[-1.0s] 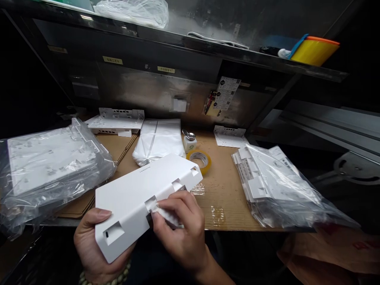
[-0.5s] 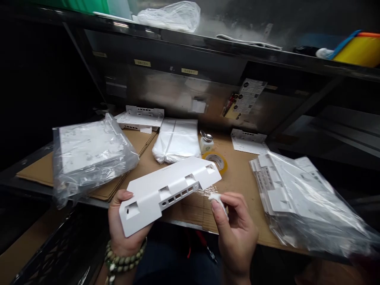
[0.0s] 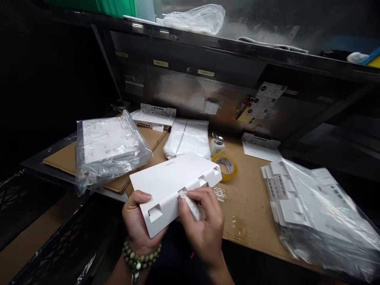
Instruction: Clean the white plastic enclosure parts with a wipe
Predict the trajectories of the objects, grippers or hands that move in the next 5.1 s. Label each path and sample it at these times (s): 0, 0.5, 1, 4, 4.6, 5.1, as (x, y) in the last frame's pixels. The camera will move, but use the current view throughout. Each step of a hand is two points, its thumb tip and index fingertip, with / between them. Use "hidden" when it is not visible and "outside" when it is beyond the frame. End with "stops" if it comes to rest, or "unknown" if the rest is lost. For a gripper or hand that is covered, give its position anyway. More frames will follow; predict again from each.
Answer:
white plastic enclosure cover: (174, 187) (176, 184) (183, 185) (200, 194) (201, 179) (199, 167)
small white wipe: (191, 205) (172, 228) (215, 202) (260, 192) (272, 191) (236, 191)
left hand: (152, 193)/(151, 169) (152, 190)/(160, 168) (153, 185)/(162, 175) (176, 189)/(174, 172) (188, 189)/(193, 180) (144, 169)/(152, 140)
right hand: (184, 202)/(184, 200) (171, 225)/(170, 220) (212, 207)/(214, 207) (265, 190)/(255, 189) (274, 194)/(270, 188) (233, 197)/(233, 188)

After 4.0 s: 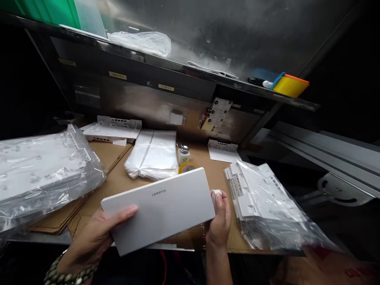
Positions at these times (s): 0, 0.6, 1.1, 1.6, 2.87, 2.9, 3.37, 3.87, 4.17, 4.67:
white plastic enclosure cover: (160, 210) (156, 195) (148, 184) (139, 189) (128, 200) (127, 202) (133, 212) (146, 215) (143, 214) (141, 215)
small white wipe: (216, 196) (223, 193) (186, 202) (122, 257) (194, 192) (195, 192) (201, 178) (195, 172) (157, 183) (140, 187)
left hand: (131, 211)/(131, 192) (140, 210)/(146, 198) (66, 201)/(96, 160) (120, 181)/(138, 172) (94, 198)/(105, 184) (94, 198)/(105, 184) (97, 222)/(102, 197) (121, 224)/(127, 198) (140, 207)/(128, 182) (146, 208)/(138, 179)
right hand: (219, 193)/(213, 193) (224, 196)/(222, 191) (185, 209)/(183, 199) (120, 245)/(105, 238) (197, 198)/(193, 193) (198, 198)/(194, 193) (202, 181)/(199, 176) (199, 175)/(197, 174) (165, 188)/(159, 183) (154, 190)/(143, 184)

